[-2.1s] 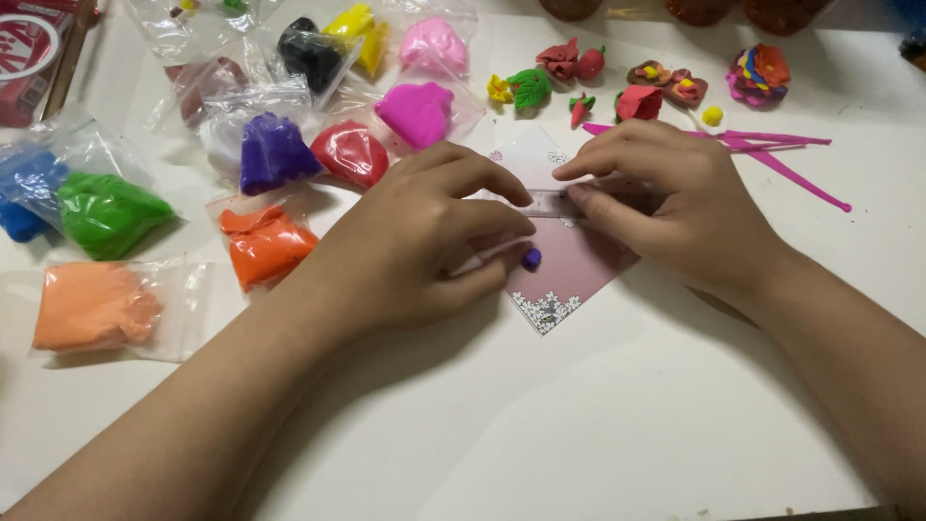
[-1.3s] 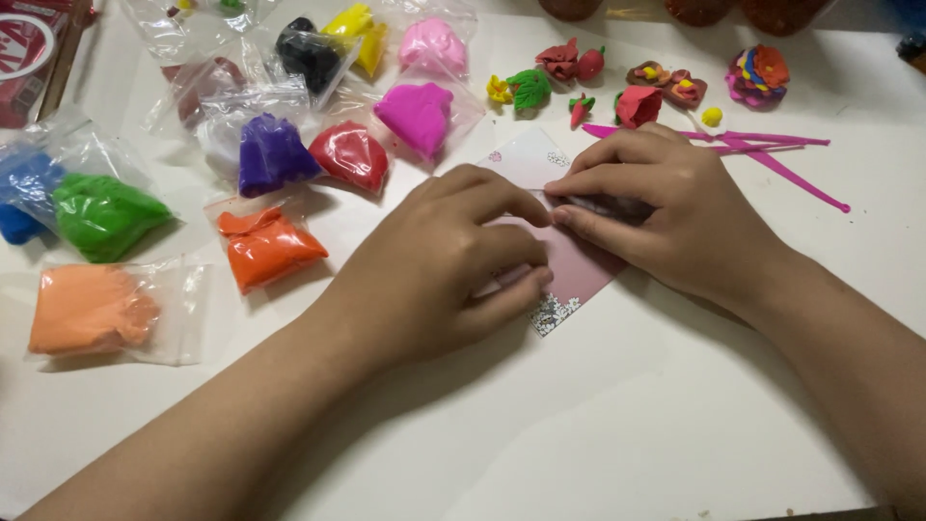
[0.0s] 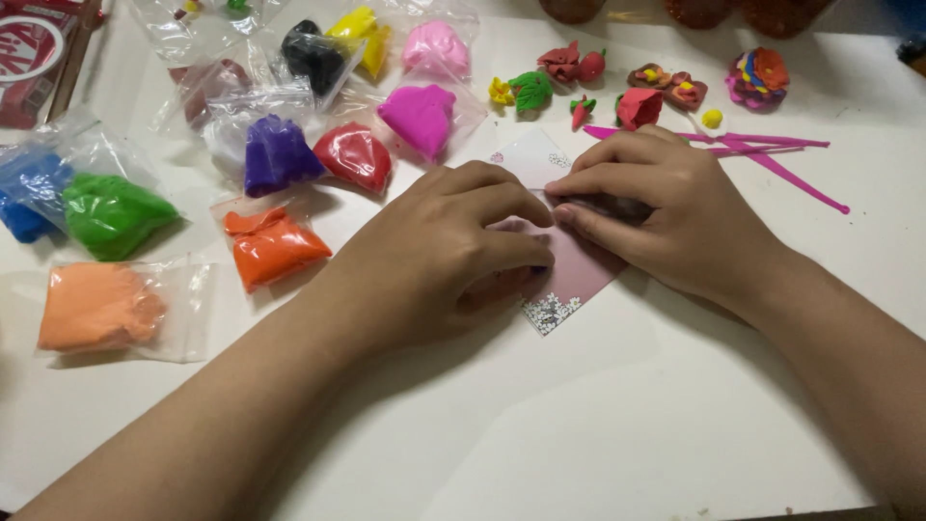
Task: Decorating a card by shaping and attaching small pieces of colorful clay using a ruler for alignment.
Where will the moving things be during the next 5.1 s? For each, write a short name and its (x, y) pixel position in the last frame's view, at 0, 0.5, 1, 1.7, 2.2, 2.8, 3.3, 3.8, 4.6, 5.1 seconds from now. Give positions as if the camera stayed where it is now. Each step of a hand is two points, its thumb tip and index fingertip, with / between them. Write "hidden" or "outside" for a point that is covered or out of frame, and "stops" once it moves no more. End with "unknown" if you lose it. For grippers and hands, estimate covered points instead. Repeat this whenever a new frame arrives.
clear plastic ruler: (593, 208) (593, 207) (594, 207) (592, 197) (572, 242) (568, 257) (566, 258) (574, 244) (571, 256) (575, 228)
left hand: (542, 269)/(545, 264) (540, 256)/(540, 249) (524, 251)/(530, 245) (527, 254)/(541, 228) (498, 201)/(517, 170) (509, 238)/(523, 228) (508, 233)/(519, 225) (484, 203)/(518, 181) (512, 227)/(514, 206) (493, 184)/(510, 167)
right hand: (559, 215)/(549, 193) (560, 217)/(550, 182) (560, 213)/(552, 190) (571, 201)/(573, 174) (553, 247)/(556, 215) (547, 265)/(542, 235) (546, 265)/(542, 238) (556, 245)/(555, 219) (545, 263)/(547, 240) (556, 237)/(561, 211)

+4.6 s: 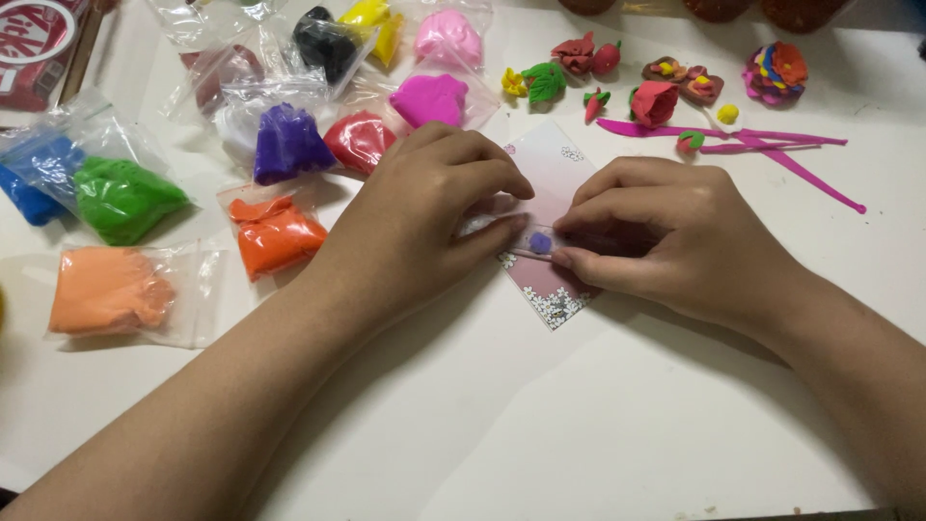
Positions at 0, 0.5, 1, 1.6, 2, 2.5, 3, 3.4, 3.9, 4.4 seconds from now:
clear plastic ruler: (586, 250) (590, 221) (618, 201) (628, 202) stops
small purple clay piece: (540, 243) (540, 243) (540, 243) (543, 227) (548, 216) (548, 212) stops
pink plastic clay knife: (683, 132) (683, 132) (683, 132) (683, 132) (683, 132) (683, 132) (683, 132) (683, 132) (685, 137) (702, 114)
left hand: (524, 220)/(527, 199) (507, 176)/(525, 159) (545, 259)/(556, 226) (539, 236)/(548, 216) (542, 229)/(554, 215) (542, 226)/(544, 215) (541, 226)/(546, 215) (542, 224)/(555, 199) stops
right hand: (556, 257)/(559, 235) (568, 232)/(574, 205) (587, 195)/(584, 176) (753, 81)/(757, 81) (710, 132)/(703, 113) (709, 129)/(702, 122) (707, 117)/(703, 113) (716, 138)/(701, 127) (710, 145)/(704, 144) (720, 111)/(714, 118)

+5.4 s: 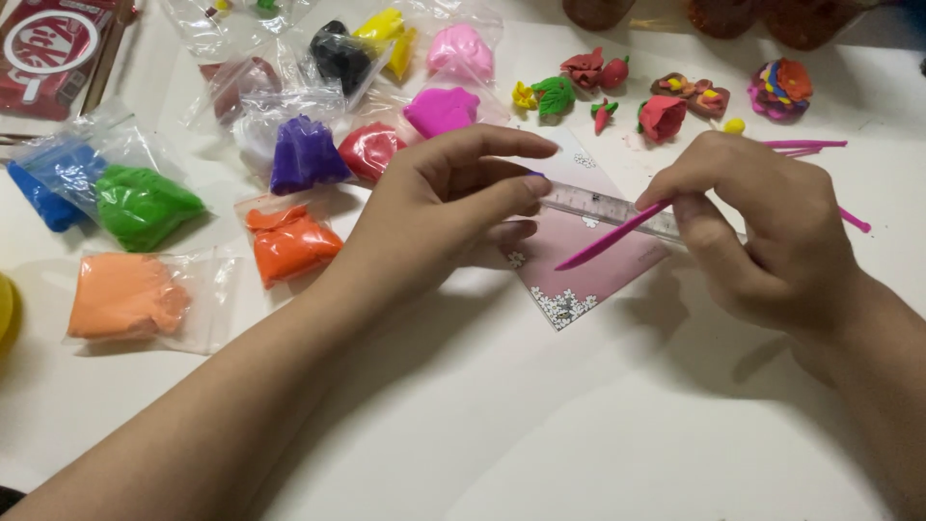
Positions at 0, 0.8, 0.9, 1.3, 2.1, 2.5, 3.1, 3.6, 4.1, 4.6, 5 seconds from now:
pink plastic clay knife: (658, 207) (638, 214) (630, 218) (634, 214) (625, 221) (635, 210) (642, 197) (656, 182) (670, 165) (671, 158) (666, 163)
left hand: (539, 190)/(551, 161) (537, 187)/(549, 174) (539, 186)/(550, 174) (543, 198)/(559, 188) (548, 214)/(557, 182) (546, 200)/(558, 184) (546, 204)/(555, 178) (543, 196)/(548, 177) (555, 242)/(560, 236) (578, 300)/(582, 289) (572, 307)/(580, 301)
right hand: (683, 191)/(651, 203) (641, 211)/(639, 217) (632, 215)/(632, 216) (641, 212)/(636, 213) (630, 218)/(612, 218) (644, 206)/(626, 205) (650, 187)/(638, 189) (664, 174)/(653, 176) (677, 161)/(662, 160) stops

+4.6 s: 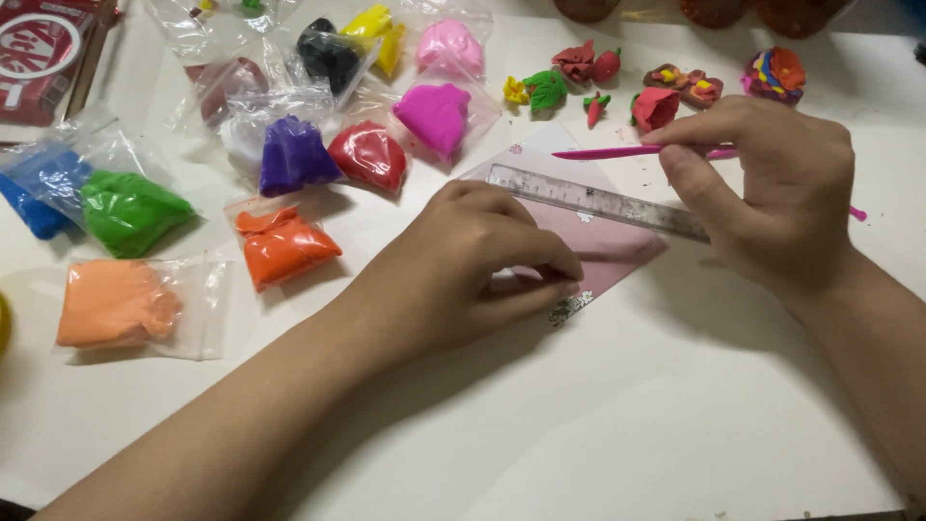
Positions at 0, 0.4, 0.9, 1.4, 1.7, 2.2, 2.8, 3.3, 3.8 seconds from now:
pink plastic clay knife: (664, 149) (659, 155) (657, 158) (656, 161) (655, 162) (653, 166) (649, 167) (648, 170) (653, 196)
left hand: (573, 295)/(577, 284) (567, 303)/(575, 296) (560, 301)/(575, 295) (545, 280)/(562, 275) (554, 296)/(562, 286) (537, 306)/(573, 288) (536, 290)/(575, 276) (543, 295)/(576, 281) (551, 295)/(567, 281)
right hand: (669, 145)/(659, 143) (665, 150)/(654, 149) (665, 154)/(653, 153) (662, 155)/(651, 155) (661, 155)/(651, 155) (659, 159)/(646, 158) (659, 161)/(647, 161) (655, 165)/(643, 163) (666, 186)/(655, 192)

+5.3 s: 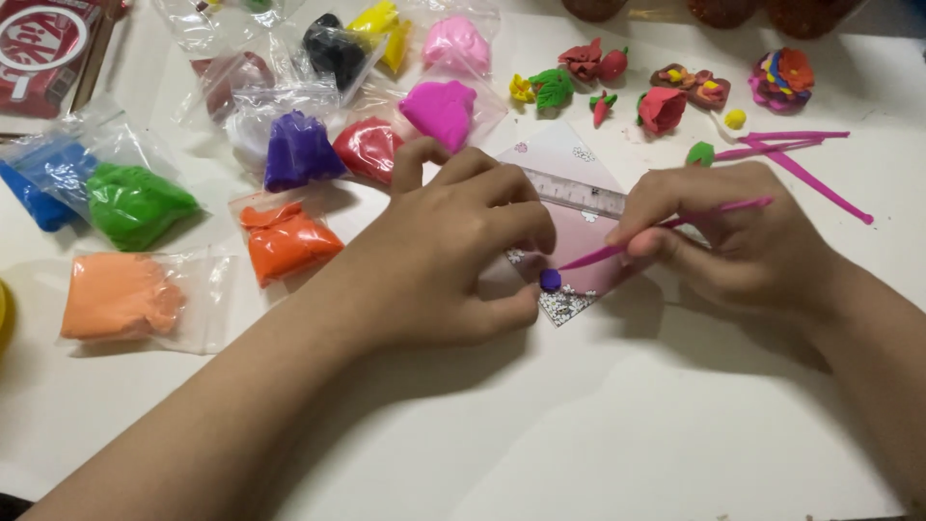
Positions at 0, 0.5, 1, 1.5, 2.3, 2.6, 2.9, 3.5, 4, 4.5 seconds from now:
pink plastic clay knife: (667, 226) (642, 249) (654, 248) (692, 253) (655, 274) (653, 273) (654, 270) (663, 254) (650, 269) (650, 270)
left hand: (533, 292)/(535, 262) (547, 304)/(557, 269) (549, 307)/(557, 279) (596, 388)/(562, 395) (603, 367)/(537, 386) (604, 368)/(538, 388) (601, 359)/(531, 407) (595, 362)/(529, 403) stops
right hand: (634, 242)/(621, 246) (610, 272)/(599, 273) (621, 268)/(611, 266) (646, 272)/(647, 245) (612, 295)/(609, 272) (615, 294)/(608, 274) (615, 292)/(608, 269) (622, 276)/(622, 259) (612, 287)/(605, 267) (610, 291)/(607, 269)

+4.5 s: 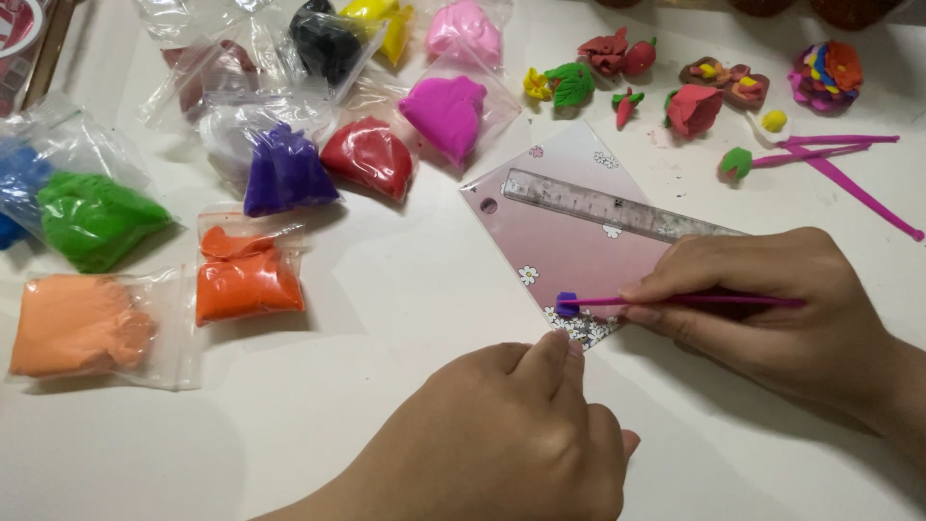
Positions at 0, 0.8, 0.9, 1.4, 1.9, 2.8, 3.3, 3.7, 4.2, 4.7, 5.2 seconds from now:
pink plastic clay knife: (681, 300) (681, 298) (681, 299) (679, 297) (678, 303) (679, 300) (680, 302) (683, 297) (696, 280) (682, 295) (681, 295)
right hand: (634, 320)/(631, 296) (637, 317)/(631, 295) (636, 318)/(630, 297) (635, 316)/(629, 292) (636, 317)/(630, 292) (639, 313)/(632, 291) (640, 315)/(632, 294) (637, 314)/(631, 294) (646, 301)/(649, 277) (639, 310)/(633, 292) (642, 308)/(637, 293)

